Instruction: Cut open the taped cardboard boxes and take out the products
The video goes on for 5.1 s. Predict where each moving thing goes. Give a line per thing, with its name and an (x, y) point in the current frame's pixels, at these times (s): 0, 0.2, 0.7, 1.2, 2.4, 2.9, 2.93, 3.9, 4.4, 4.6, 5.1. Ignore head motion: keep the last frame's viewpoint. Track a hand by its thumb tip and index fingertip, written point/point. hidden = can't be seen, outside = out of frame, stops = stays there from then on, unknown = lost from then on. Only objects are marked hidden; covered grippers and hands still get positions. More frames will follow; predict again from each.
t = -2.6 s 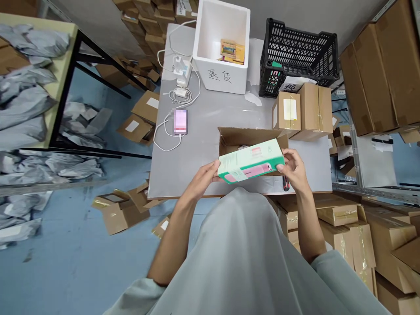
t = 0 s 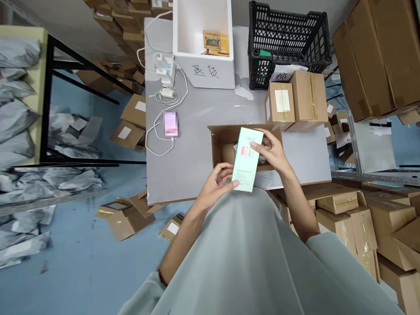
green product box with pink bottle picture: (247, 159) (245, 161) (248, 160) (243, 164) (244, 166) (234, 164) (234, 164) (239, 168) (236, 166) (236, 163) (244, 156)
left hand: (238, 183)/(232, 169) (237, 183)/(231, 170) (237, 184)/(233, 168) (228, 190)/(234, 175) (234, 188)/(229, 169) (217, 180)/(225, 177) (217, 180)/(225, 178) (227, 186)/(231, 169) (229, 191)/(226, 163) (231, 177)/(227, 155) (221, 178)/(229, 162)
right hand: (251, 144)/(253, 131) (252, 145)/(253, 131) (253, 146)/(255, 133) (259, 145)/(253, 131) (248, 153)/(249, 137) (251, 152)/(247, 138) (250, 152)/(246, 138) (248, 151)/(246, 141) (248, 143)/(249, 150) (243, 140)/(243, 151) (254, 134)/(251, 134)

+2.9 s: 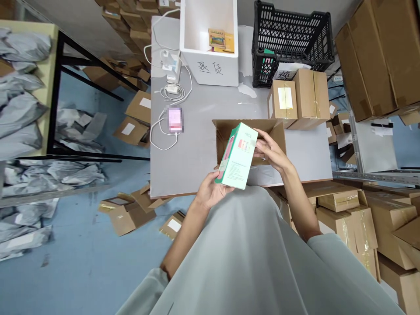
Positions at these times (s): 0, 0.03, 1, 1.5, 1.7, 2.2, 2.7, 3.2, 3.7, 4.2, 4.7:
green product box with pink bottle picture: (238, 156) (237, 156) (244, 161) (241, 159) (240, 156) (249, 150) (243, 150) (239, 165) (245, 147) (232, 118) (247, 94)
left hand: (221, 171)/(229, 169) (220, 171)/(229, 170) (230, 176)/(234, 161) (233, 180)/(231, 153) (236, 165)/(232, 145) (226, 166)/(233, 153) (239, 174)/(234, 151) (224, 157)/(215, 133) (218, 159)/(219, 137) (214, 137)/(214, 126) (241, 101)/(235, 94)
right hand: (255, 143)/(251, 130) (254, 143)/(250, 131) (252, 141)/(250, 133) (252, 135)/(252, 143) (246, 133)/(246, 145) (258, 126)/(255, 127) (249, 154)/(243, 136) (255, 177)/(245, 169) (257, 157)/(266, 142) (227, 136)/(239, 117) (249, 103)/(255, 96)

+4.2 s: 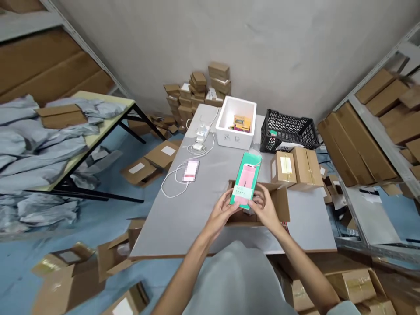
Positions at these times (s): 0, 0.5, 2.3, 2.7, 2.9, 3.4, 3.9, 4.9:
green product box with pink bottle picture: (246, 179) (259, 163) (276, 133) stops
open cardboard box with crumpled paper: (258, 203) (258, 203) (261, 200) (248, 213) (220, 227) outside hidden (72, 252)
left hand: (239, 202)/(236, 190) (261, 174)/(254, 166) (233, 206)/(228, 204) (217, 231)/(209, 224) (190, 252)/(185, 244) outside outside (128, 256)/(130, 261)
right hand: (248, 201)/(256, 184) (266, 176)/(268, 168) unknown

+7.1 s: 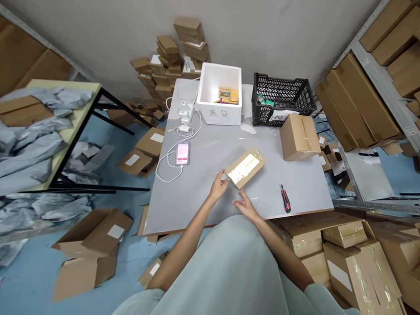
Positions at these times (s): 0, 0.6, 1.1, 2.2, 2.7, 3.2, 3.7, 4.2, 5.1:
small taped cardboard box with white labels: (245, 168) (221, 188) (231, 201) (228, 195) (229, 200) (230, 201) (231, 194) (231, 187) (229, 193)
left hand: (230, 178)/(225, 168) (204, 205)/(204, 197) (212, 203)/(210, 199) (205, 206)/(212, 208) (210, 203)/(209, 202) (205, 208)/(212, 211) (210, 199)/(210, 196) (209, 194)/(210, 192) (208, 198)/(208, 193)
right hand: (225, 204)/(228, 192) (241, 194)/(245, 189) (247, 189)/(249, 188) (248, 205)/(248, 200) (246, 196)/(250, 192) (246, 214)/(248, 198) (249, 192)/(250, 191) (251, 188)/(250, 186) (248, 191)/(250, 192)

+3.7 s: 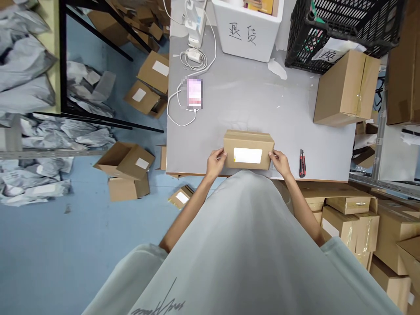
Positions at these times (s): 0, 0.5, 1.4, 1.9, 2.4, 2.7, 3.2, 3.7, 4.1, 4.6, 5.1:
small taped cardboard box with white labels: (248, 151) (248, 143) (247, 149) (248, 155) (261, 162) (266, 161) (273, 148) (256, 147) (241, 145) (250, 148) (249, 150)
left hand: (227, 151)/(226, 148) (225, 146)/(225, 144) (225, 150)/(224, 144) (226, 155)/(224, 149) (237, 151)/(236, 144) (251, 161)/(249, 153) (258, 162)/(256, 153) (243, 153)/(241, 148) (222, 151)/(223, 145) (230, 149)/(230, 144) (229, 152)/(230, 149)
right hand: (269, 152)/(268, 151) (271, 148)/(268, 146) (268, 151)/(268, 152) (266, 159)/(270, 158) (287, 158)/(286, 160) (292, 163)/(287, 163) (289, 152)/(282, 145) (271, 154)/(270, 144) (260, 154)/(264, 150) (266, 162)/(267, 154) (273, 157)/(272, 157)

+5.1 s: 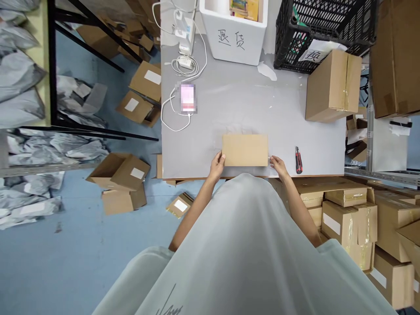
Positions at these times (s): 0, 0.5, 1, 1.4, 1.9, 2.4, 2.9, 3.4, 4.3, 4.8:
small taped cardboard box with white labels: (245, 150) (235, 150) (243, 148) (251, 144) (235, 144) (240, 146) (245, 150) (238, 150) (243, 147) (247, 148)
left hand: (225, 153)/(226, 150) (222, 153)/(218, 145) (234, 153)/(231, 143) (242, 148)/(238, 140) (217, 149)/(211, 136) (221, 149)/(218, 145) (227, 151)/(225, 148) unknown
right hand: (269, 154)/(268, 155) (254, 158)/(254, 153) (255, 156)/(257, 147) (265, 152)/(264, 145) (256, 151)/(258, 148) (262, 153)/(261, 151) (268, 154)/(266, 154) (259, 150)/(259, 151) (255, 153)/(255, 147) (268, 146)/(266, 146)

